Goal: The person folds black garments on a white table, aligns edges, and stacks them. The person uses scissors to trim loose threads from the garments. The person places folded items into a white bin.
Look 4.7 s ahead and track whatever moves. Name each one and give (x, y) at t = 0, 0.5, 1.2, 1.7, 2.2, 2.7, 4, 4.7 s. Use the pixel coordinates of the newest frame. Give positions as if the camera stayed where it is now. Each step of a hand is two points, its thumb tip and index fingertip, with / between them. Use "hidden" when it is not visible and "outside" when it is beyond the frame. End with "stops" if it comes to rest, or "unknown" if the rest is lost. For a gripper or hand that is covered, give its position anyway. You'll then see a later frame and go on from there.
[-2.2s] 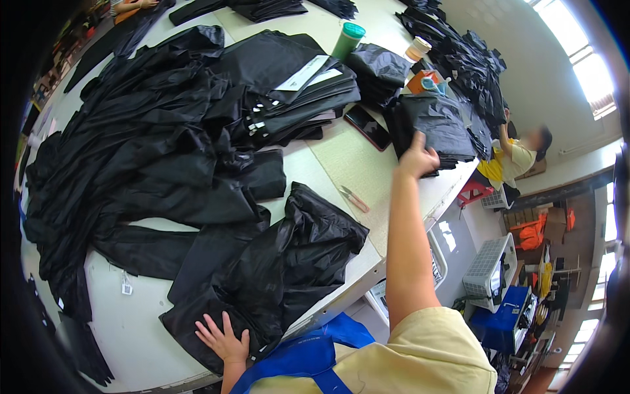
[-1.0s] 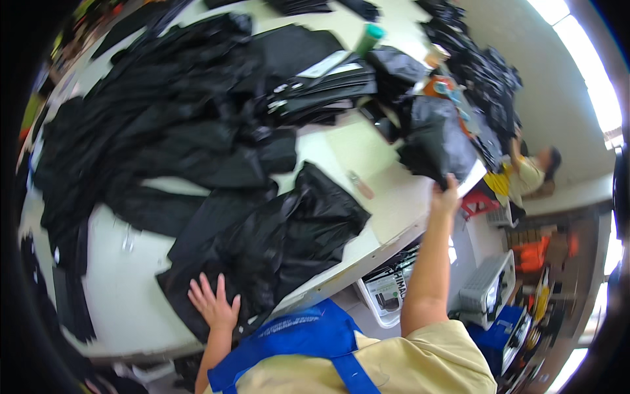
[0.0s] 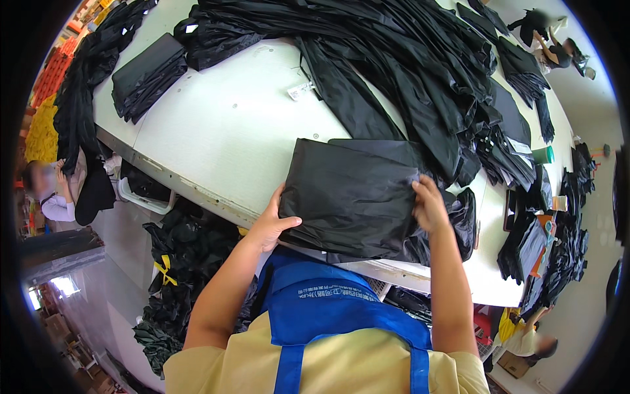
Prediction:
black rain jacket: (455, 219) (455, 219) (434, 228) (509, 186) (438, 198) (438, 188) (450, 193) (475, 184)
folded black rain pants: (349, 197) (356, 200) (381, 192) (398, 188) hidden hidden hidden hidden
left hand: (302, 221)/(288, 184) (350, 231)/(360, 193) unknown
right hand: (413, 187)/(411, 175) (382, 215)/(408, 199) (469, 236)/(468, 228) (527, 182)/(524, 162) (340, 253)/(355, 229) (365, 247)/(397, 237) (353, 250)/(358, 241) (473, 235)/(478, 236)

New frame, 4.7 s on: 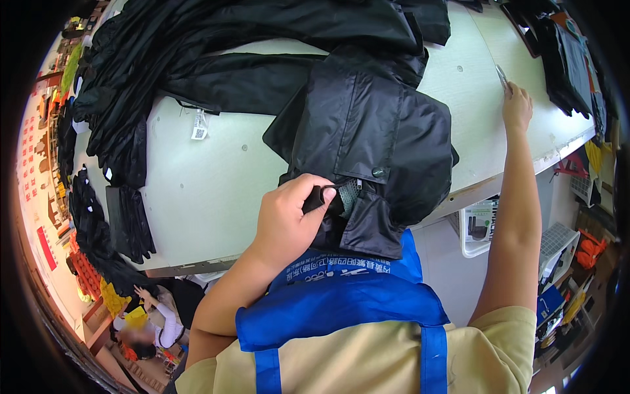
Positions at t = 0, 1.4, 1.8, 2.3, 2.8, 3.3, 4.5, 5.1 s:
black rain jacket: (369, 153) (360, 150) (362, 155) (362, 159) (353, 170) (347, 167) (345, 257) (423, 198)
thread snips: (504, 82) (365, 196) (483, 121) (465, 133) stops
left hand: (335, 192)/(327, 188) (332, 220)/(341, 209) (317, 230)/(338, 214) (299, 145)/(290, 131) (308, 158)/(311, 148) (372, 211)/(370, 207) (297, 220)/(312, 200) (352, 183)/(338, 162)
right hand: (506, 87)/(513, 84) (367, 211)/(373, 189) (478, 131)/(480, 125) (415, 171)/(423, 160) (399, 176)/(403, 162) (386, 152)/(373, 119) (400, 275)/(362, 234) (460, 241)/(467, 183)

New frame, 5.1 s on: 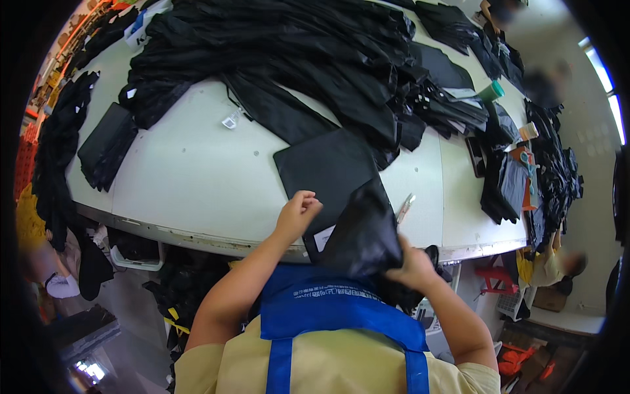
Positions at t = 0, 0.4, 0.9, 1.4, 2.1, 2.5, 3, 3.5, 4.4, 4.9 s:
black rain jacket: (366, 236) (348, 213) (357, 219) (369, 260) (365, 232) (380, 217) (327, 242) (320, 247) (310, 257) (318, 246)
black packaging bag with printed clear front: (327, 177) (315, 172) (323, 170) (299, 152) (357, 132) (362, 148) (312, 179) (296, 188) (289, 196) (297, 184)
left hand: (321, 209)/(314, 195) (309, 223)/(314, 211) (320, 220)/(333, 209) (344, 213)/(353, 197) (315, 205)/(309, 174) (308, 229)/(314, 194) (292, 209)/(314, 208) (279, 219)/(302, 211) (273, 217)/(297, 213) (274, 216)/(286, 211)
right hand: (388, 274)/(400, 234) (375, 242)/(378, 200) (381, 243)/(386, 202) (351, 229)/(365, 187) (366, 192)/(367, 173) (379, 175)/(376, 161) (326, 197)/(334, 175) (316, 211)/(305, 191) (302, 211)/(293, 192) (294, 200)/(296, 177)

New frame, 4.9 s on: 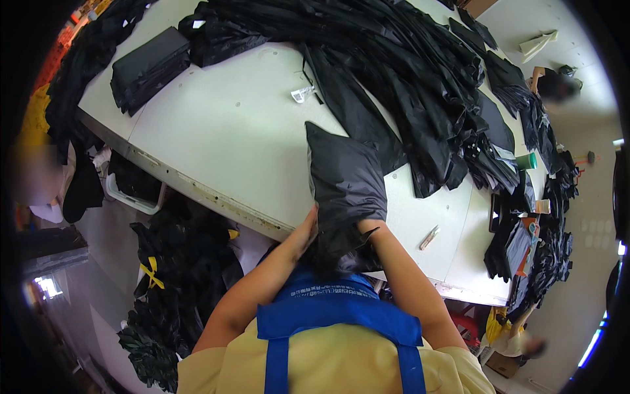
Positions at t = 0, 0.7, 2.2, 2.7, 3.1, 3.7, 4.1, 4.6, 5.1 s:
black rain jacket: (346, 248) (324, 258) (320, 200) hidden hidden hidden hidden hidden hidden
black packaging bag with printed clear front: (346, 182) (330, 183) (350, 226) (351, 235) (345, 231) (361, 222) (360, 224) (358, 213) (360, 212)
left hand: (315, 206)/(323, 204) (320, 239)/(315, 211) (309, 187)/(309, 191) (331, 213)/(336, 208) (338, 213)/(336, 210) (343, 206)/(344, 203) (346, 180)/(342, 177) (329, 207)/(328, 205) (324, 224)/(325, 218)
right hand: (341, 197)/(347, 176) (316, 214)/(329, 188) (353, 184)/(356, 165) (353, 215)/(345, 175) (361, 215)/(354, 185) (381, 191)/(374, 169) (374, 182)/(367, 171) (368, 177)/(365, 169) (339, 244)/(325, 231)

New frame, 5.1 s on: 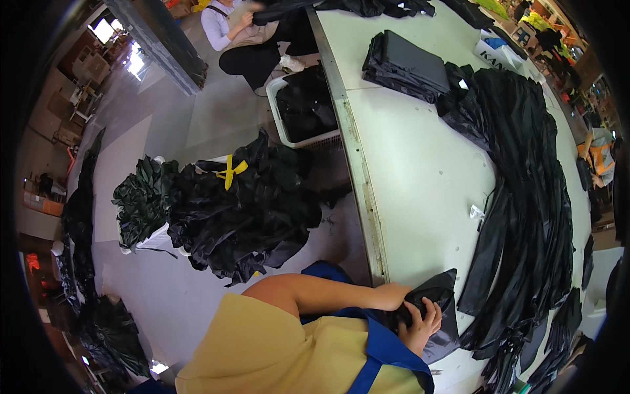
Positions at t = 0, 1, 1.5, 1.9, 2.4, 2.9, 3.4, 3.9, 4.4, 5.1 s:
left hand: (404, 299)/(406, 295) (417, 294)/(423, 281) (420, 283)/(425, 276) (427, 301)/(425, 298) (423, 291)/(423, 288) (424, 289)/(424, 286) (426, 291)/(425, 286) (427, 291)/(426, 287) (426, 291)/(427, 287) (395, 303)/(399, 299)
right hand: (402, 320)/(408, 305) (435, 295)/(451, 288) (437, 294)/(443, 285) (416, 301)/(419, 294) (383, 315)/(385, 310) (384, 312)/(385, 309) (386, 312)/(392, 307) (384, 313)/(394, 309) (389, 312)/(391, 309) (398, 305)/(403, 303)

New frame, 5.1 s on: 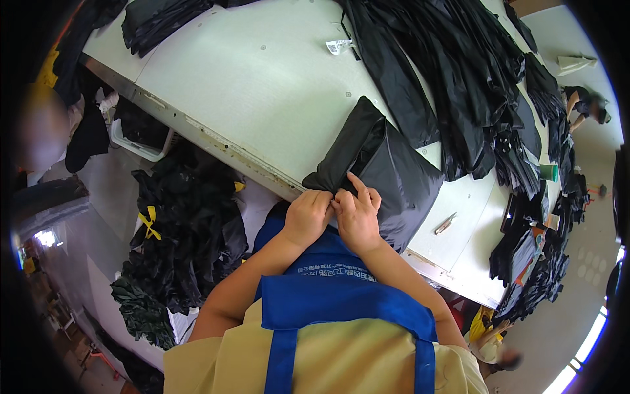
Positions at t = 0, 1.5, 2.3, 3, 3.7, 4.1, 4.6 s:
black packaging bag with printed clear front: (379, 175) (390, 187) (474, 342) hidden hidden hidden hidden
left hand: (332, 205)/(330, 199) (353, 189)/(354, 159) (423, 364)/(437, 349) (274, 236)/(257, 217) (202, 248)/(196, 242) (192, 238)/(190, 239) (194, 275)/(191, 269)
right hand: (335, 205)/(337, 201) (368, 197)/(403, 179) (386, 346)/(387, 348) (366, 206)/(365, 190) (200, 224)/(196, 219) (201, 226)/(199, 222) (177, 233)/(160, 232)

